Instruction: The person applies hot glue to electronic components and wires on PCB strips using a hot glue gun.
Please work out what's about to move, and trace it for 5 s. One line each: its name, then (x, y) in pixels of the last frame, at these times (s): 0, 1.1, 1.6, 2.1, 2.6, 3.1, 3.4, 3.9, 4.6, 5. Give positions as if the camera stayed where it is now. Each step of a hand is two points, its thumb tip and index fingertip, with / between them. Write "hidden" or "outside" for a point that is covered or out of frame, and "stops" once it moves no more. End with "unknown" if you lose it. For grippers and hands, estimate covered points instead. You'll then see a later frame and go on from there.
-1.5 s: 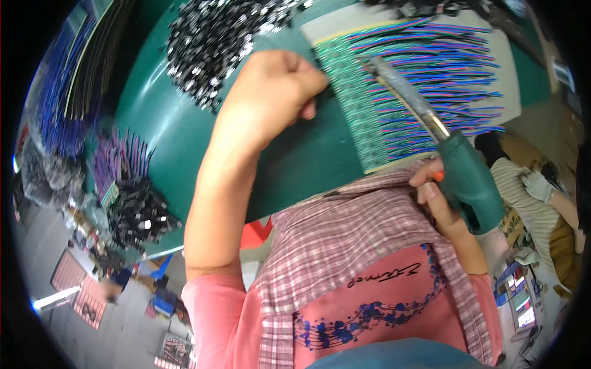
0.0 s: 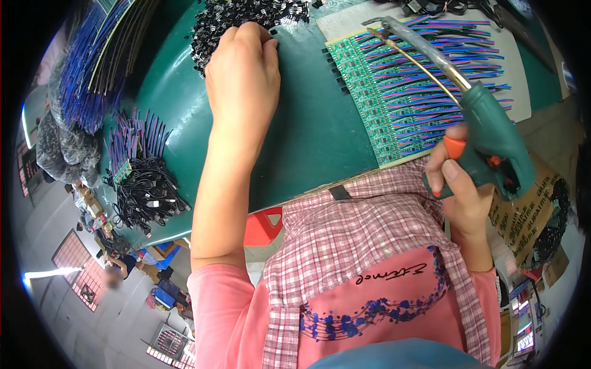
green soldering gun with orange trigger: (489, 129) (444, 101) (476, 125) (480, 138) (534, 113) hidden hidden hidden hidden hidden
orange-handled scissors: hidden hidden hidden hidden hidden hidden hidden (551, 101) (516, 117) (517, 125)
small black component with metal pins: hidden (367, 136) (356, 116) (393, 135) (503, 197) (460, 13) outside (487, 13) (504, 67) (503, 71)
left hand: (270, 42)/(262, 36) (363, 135)/(363, 140) (354, 110)/(352, 120) (390, 128)/(386, 136) (497, 189)/(502, 185) (463, 24)/(460, 18) outside (480, 12)/(477, 14) (497, 71)/(490, 70) (498, 75)/(493, 75)
right hand: (448, 163)/(450, 124) (401, 155)/(398, 118) (433, 163)/(435, 126) (447, 167)/(447, 134) (526, 139)/(503, 105) unknown

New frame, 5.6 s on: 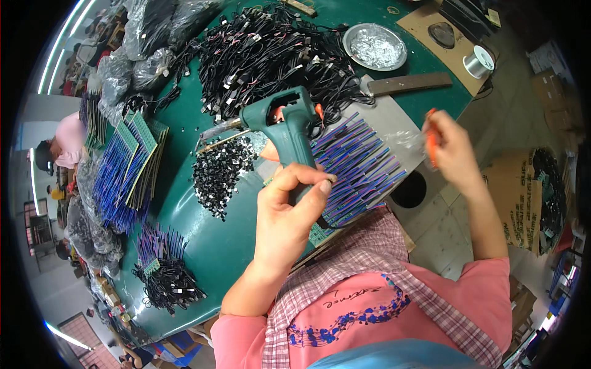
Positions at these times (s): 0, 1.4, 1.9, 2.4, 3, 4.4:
green soldering gun with orange trigger: (273, 113) (374, 167) (397, 226) (397, 237) (399, 238) (399, 243)
small black component with metal pins: (331, 181) hidden (288, 214) (292, 209) stops
left hand: (326, 185)/(328, 182) (380, 255)/(382, 248) (283, 212)/(289, 219) (289, 209)/(291, 217) stops
right hand: (431, 135)/(428, 120) (378, 211)/(349, 186) (370, 258)/(364, 243) (371, 260)/(369, 253) (383, 251)/(378, 246) (372, 256)/(382, 254)

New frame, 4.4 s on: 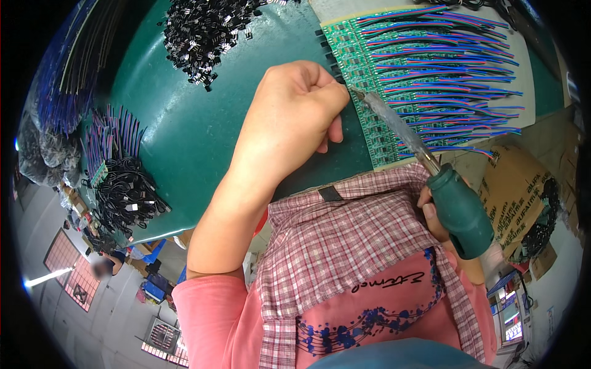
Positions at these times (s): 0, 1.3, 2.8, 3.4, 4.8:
green soldering gun with orange trigger: (456, 199) (498, 176) (460, 200) (457, 201) (477, 196)
left hand: (346, 89)/(341, 104) (278, 58)/(280, 59) (345, 99)/(338, 115) (349, 97)/(339, 111) (219, 85)/(213, 88)
right hand: (420, 200)/(427, 200) (442, 197)/(448, 158) (416, 208)/(418, 196) (415, 210)/(422, 192) (434, 204)/(433, 197)

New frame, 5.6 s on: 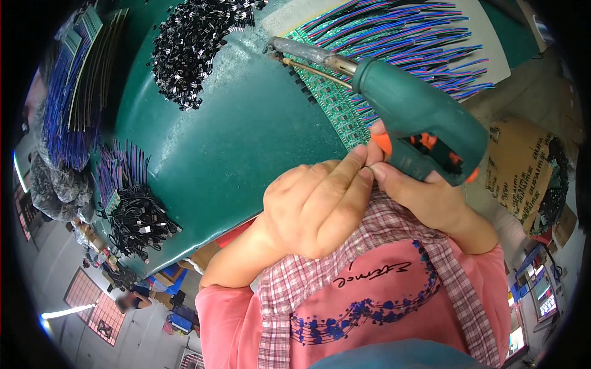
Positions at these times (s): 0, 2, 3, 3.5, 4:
green soldering gun with orange trigger: (408, 103) (455, 185) (460, 173) (453, 171) hidden
small black component with metal pins: (367, 164) (320, 105) (326, 102) (325, 100) (310, 117)
left hand: (351, 172)/(356, 169) (318, 106)/(317, 119) (328, 104)/(324, 118) (325, 103)/(322, 115) (304, 116)/(307, 129)
right hand: (376, 169)/(373, 149) (421, 191)/(422, 180) (422, 194)/(425, 174) (417, 187)/(414, 183) (534, 67)/(530, 51)

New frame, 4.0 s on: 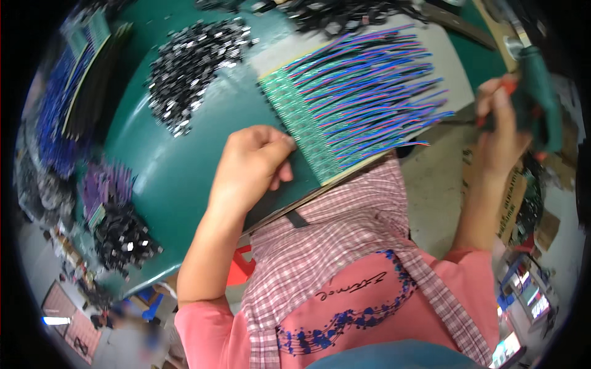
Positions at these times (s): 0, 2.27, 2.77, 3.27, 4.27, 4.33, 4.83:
green soldering gun with orange trigger: (536, 97) (397, 135) (427, 200) stops
small black component with metal pins: (295, 142) (302, 133) (302, 133) hidden hidden hidden hidden
small black component with metal pins: hidden (304, 162) (307, 140) stops
left hand: (288, 141)/(290, 154) (302, 165)/(305, 170) (304, 141)/(305, 151) stops
right hand: (501, 90)/(499, 76) (358, 182)/(357, 158) (389, 219)/(385, 209) (389, 219)/(387, 212) (388, 221)/(391, 208) (389, 220)/(391, 208) (389, 216)/(389, 208)

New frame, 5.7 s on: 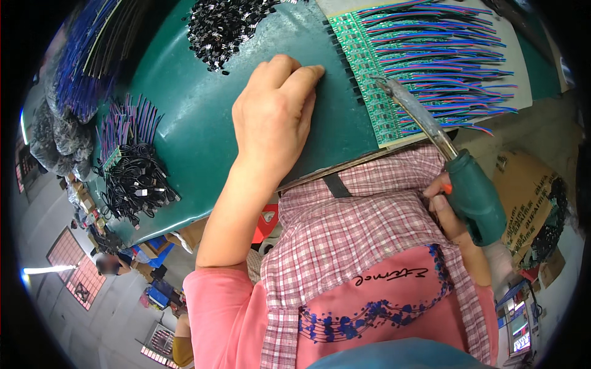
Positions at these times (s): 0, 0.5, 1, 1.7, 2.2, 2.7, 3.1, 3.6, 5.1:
green soldering gun with orange trigger: (473, 188) (447, 139) (467, 179) (464, 205) (459, 206) (459, 211) (473, 201) (482, 190) (450, 127)
small black component with metal pins: (322, 70) (404, 163) (359, 115) (363, 109) stops
left hand: (308, 83)/(314, 67) (395, 168)/(399, 159) (355, 113)/(353, 124) (359, 108)/(356, 121) (359, 108)/(356, 121) (361, 108)/(355, 122) (363, 109)/(357, 123) (256, 31)/(250, 26) (378, 159)/(379, 164)
right hand: (431, 198)/(432, 189) (407, 168)/(408, 154) (422, 191)/(421, 170) (420, 213)/(428, 199) (432, 206)/(433, 199) (431, 208)/(435, 200) (436, 208)/(434, 202) (441, 199)/(441, 181) (409, 172)/(411, 158)

